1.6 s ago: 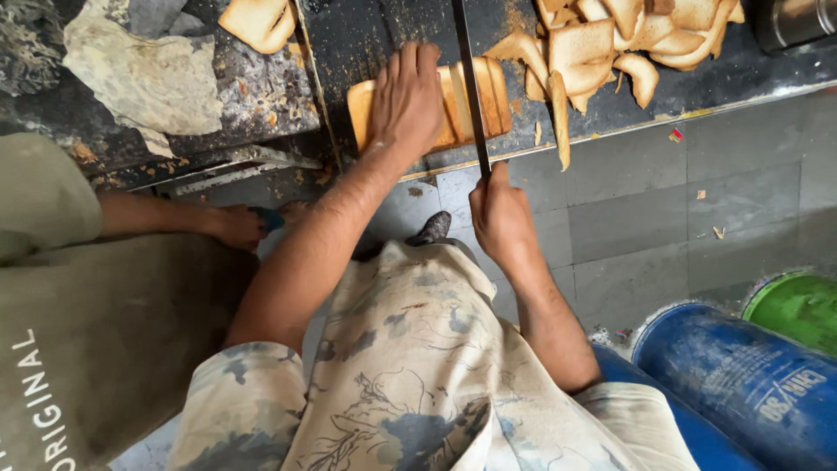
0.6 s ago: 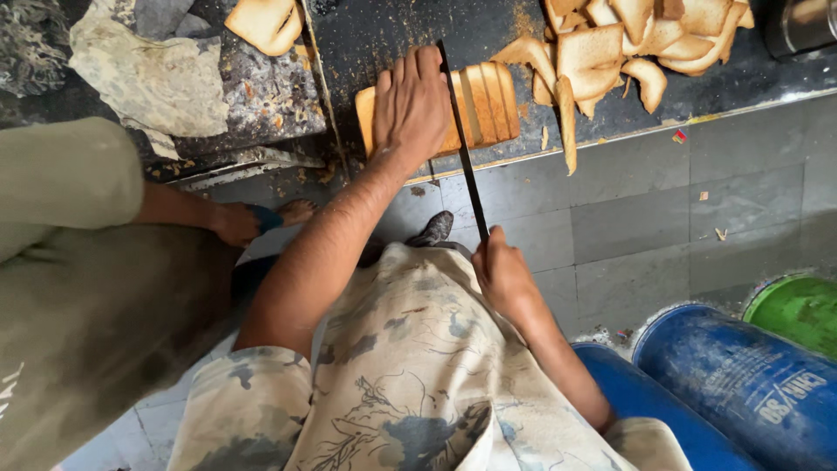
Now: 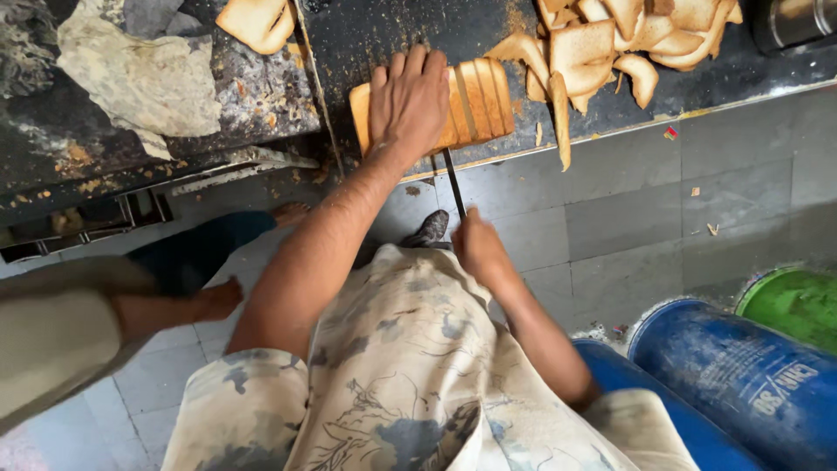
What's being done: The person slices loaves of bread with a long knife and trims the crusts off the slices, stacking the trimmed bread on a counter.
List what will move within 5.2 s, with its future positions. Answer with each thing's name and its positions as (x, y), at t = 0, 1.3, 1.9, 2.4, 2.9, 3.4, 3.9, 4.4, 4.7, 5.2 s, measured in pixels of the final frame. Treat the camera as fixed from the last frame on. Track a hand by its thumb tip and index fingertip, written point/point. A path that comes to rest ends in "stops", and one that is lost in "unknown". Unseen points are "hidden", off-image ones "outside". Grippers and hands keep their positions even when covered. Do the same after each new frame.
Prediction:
long knife: (446, 154) (440, 90) (439, 78) (439, 100) (428, 122) (452, 83) (439, 115) (428, 108) (433, 155) (443, 88)
golden bread loaf: (432, 107) (437, 106) (433, 105) (436, 105) (437, 101) (444, 100) (446, 100) (449, 103) (449, 103) (458, 91)
left hand: (447, 73)/(438, 67) (422, 72)/(417, 64) (424, 79)/(420, 58) (424, 71)/(419, 60) (427, 68)/(420, 63) (415, 72)/(412, 59) (418, 76)/(414, 63) (418, 78)/(417, 69) (425, 74)/(419, 66) (417, 71)/(407, 52)
right hand: (454, 230)/(467, 225) (455, 180)/(466, 180) (447, 175)/(460, 173) (447, 189)/(461, 184) (442, 207)/(455, 202) (463, 179)/(474, 178) (451, 220)/(465, 210) (440, 194)/(452, 189) (449, 237)/(461, 228) (457, 171)/(468, 169)

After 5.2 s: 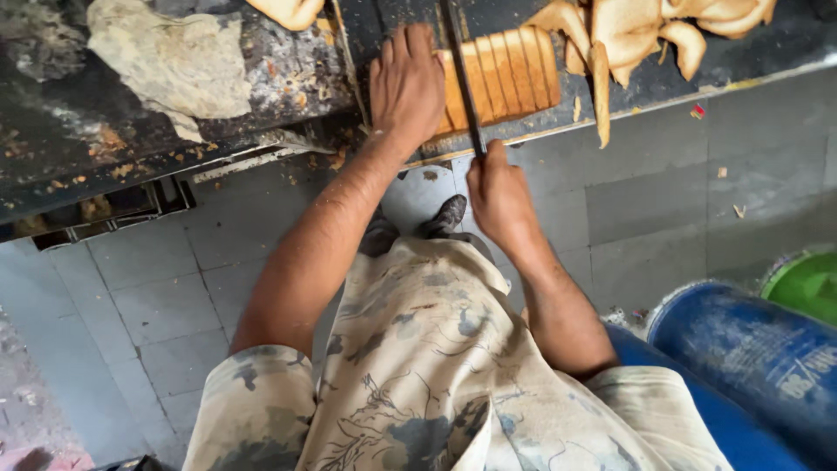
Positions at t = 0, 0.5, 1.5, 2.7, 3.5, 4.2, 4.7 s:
long knife: (463, 79) (454, 101) (432, 102) (439, 114) (444, 80) (436, 90) (433, 111)
golden bread loaf: (479, 81) (477, 86) (482, 91) (483, 87) (488, 85) (492, 85) (497, 87)
left hand: (436, 60)/(426, 41) (436, 64)/(433, 52) (442, 67)/(434, 63) (429, 61)/(427, 50) (412, 58)/(413, 40) (414, 62)/(417, 46) (417, 62)/(418, 45)
right hand: (476, 164)/(488, 162) (473, 209)/(484, 201) (450, 185)/(459, 189) (455, 210)/(469, 205) (462, 176)/(477, 174) (446, 185)/(459, 176) (450, 202)/(463, 193)

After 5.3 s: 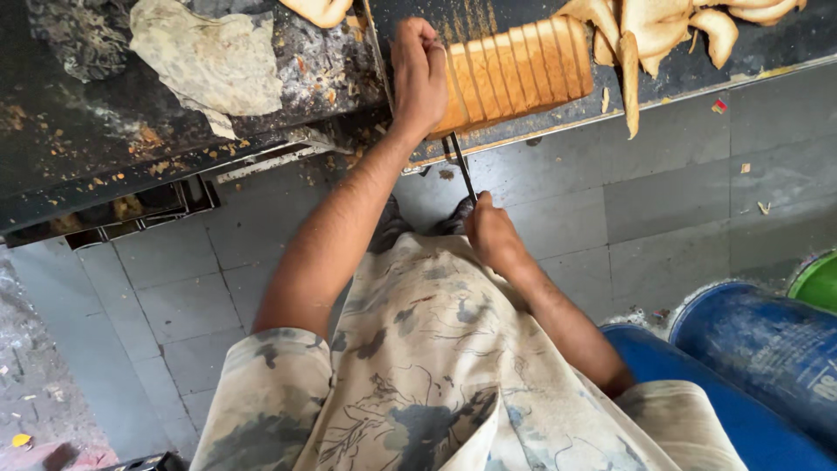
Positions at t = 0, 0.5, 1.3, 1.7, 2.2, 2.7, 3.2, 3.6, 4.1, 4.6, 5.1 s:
long knife: (449, 120) (458, 77) (448, 87) (438, 73) (436, 81) (440, 115) (456, 85) (669, 73) outside outside outside
golden bread loaf: (510, 75) (510, 72) (514, 69) (514, 73) (520, 72) (523, 72) (522, 77) (530, 78) (539, 90) outside outside
left hand: (433, 46)/(431, 40) (421, 32)/(422, 39) (431, 42)/(421, 52) (429, 42)/(416, 56) (445, 42)/(419, 59) (448, 43)/(422, 56) (428, 35)/(422, 60) (429, 53)/(433, 62) (425, 111)/(424, 101) outside/(821, 10) outside
right hand: (471, 216)/(483, 210) (470, 168)/(486, 162) (463, 191)/(474, 182) (451, 170)/(464, 163) (449, 176)/(461, 170) (461, 189)/(460, 218) (470, 189)/(481, 188) (633, 169)/(657, 161) (647, 66)/(661, 43) (806, 32)/outside outside

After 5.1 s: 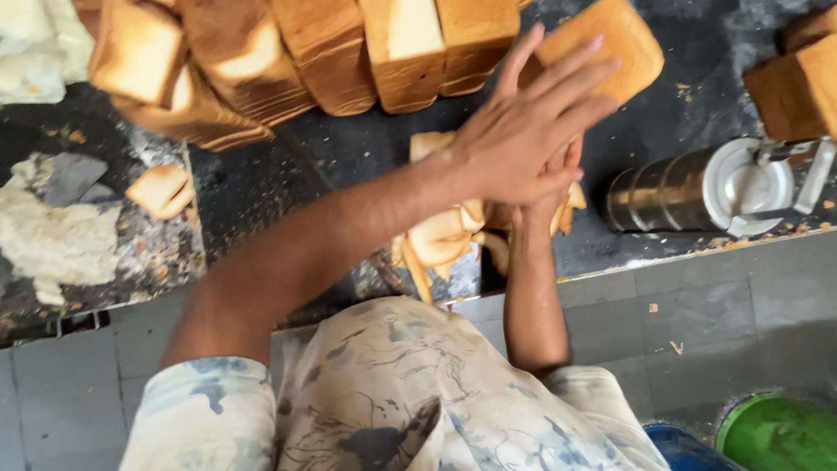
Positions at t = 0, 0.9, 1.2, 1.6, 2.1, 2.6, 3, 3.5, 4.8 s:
long knife: (327, 194) (327, 194) (327, 194) (327, 194) (327, 194) (327, 194) (327, 194) (327, 194) (246, 237)
golden bread loaf: (595, 59) (495, 58) (495, 58) (495, 58) (495, 58) (495, 58) (495, 58) hidden hidden
golden bread loaf: (795, 94) (795, 94) (783, 103) (773, 109) (767, 113) (831, 110) (803, 300) outside (85, 326)
left hand: (570, 172)/(607, 103) (459, 241)/(462, 186) (411, 298)/(408, 248) (446, 297)/(446, 254) (556, 255)/(556, 232) (573, 272)/(567, 245) (507, 328)/(491, 291) (212, 446)/(211, 388) (203, 338)/(180, 276)
right hand: (563, 145)/(576, 124) (507, 172)/(508, 158) (488, 228)/(493, 213) (749, 269)/(760, 266) (759, 120)/(834, 90) (769, 147)/outside outside/(808, 256) (297, 395)/(281, 382) (283, 299)/(287, 280)

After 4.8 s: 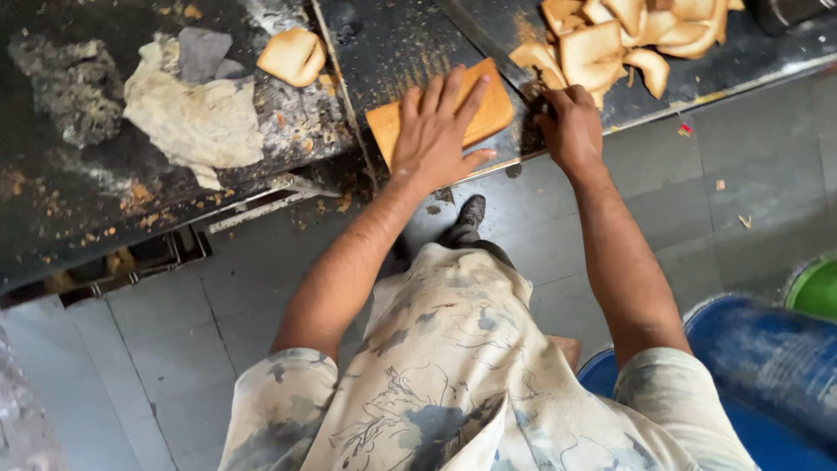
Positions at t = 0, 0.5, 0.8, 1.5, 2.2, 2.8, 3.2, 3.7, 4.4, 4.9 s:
long knife: (490, 50) (550, 67) (557, 78) (474, 107) (467, 96) (471, 146) (450, 94) (459, 95) (455, 98) (444, 105)
golden bread loaf: (439, 115) (439, 129) (428, 129) (424, 124) (418, 121) (423, 125) (420, 119) stops
left hand: (492, 156)/(482, 74) (478, 161)/(472, 77) (492, 128)/(459, 70) (459, 83)/(453, 75) (456, 83)/(451, 78) (461, 78)/(455, 75) (457, 78)/(453, 76) (443, 81)/(439, 77) (447, 87)/(442, 81) (450, 87)/(445, 83)
right hand: (540, 122)/(547, 96) (565, 152)/(560, 138) (550, 165)/(548, 161) (501, 197)/(513, 197) (487, 194)/(498, 187) (498, 226)/(504, 221) (475, 183)/(485, 177) (482, 184)/(496, 180) (474, 190)/(488, 182) (466, 185)/(474, 175)

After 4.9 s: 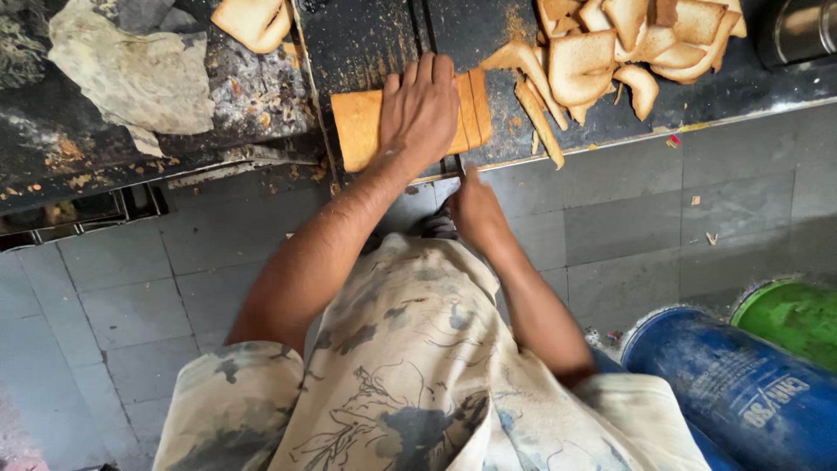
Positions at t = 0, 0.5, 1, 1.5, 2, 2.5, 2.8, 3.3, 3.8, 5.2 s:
long knife: (445, 98) (441, 96) (457, 108) (443, 96) (434, 104) (443, 91) (475, 87) (447, 96) (457, 134) (449, 90)
golden bread loaf: (411, 120) (414, 117) (415, 117) (416, 119) (419, 118) (418, 116) (424, 111) stops
left hand: (451, 87)/(446, 81) (452, 86)/(446, 84) (439, 83)/(434, 77) (439, 82)/(435, 81) (441, 81)/(437, 79) (433, 77)/(434, 73) (435, 82)/(429, 74) (433, 78)/(425, 69) (434, 80)/(427, 75) (418, 72)/(417, 59)
right hand: (456, 188)/(466, 179) (456, 190)/(467, 185) (468, 208)/(483, 209) (453, 193)/(466, 185) (449, 199)/(461, 194) (458, 176)/(470, 174) (482, 178)/(494, 179) (466, 187)/(480, 187) (473, 236)/(485, 230) (467, 192)/(480, 191)

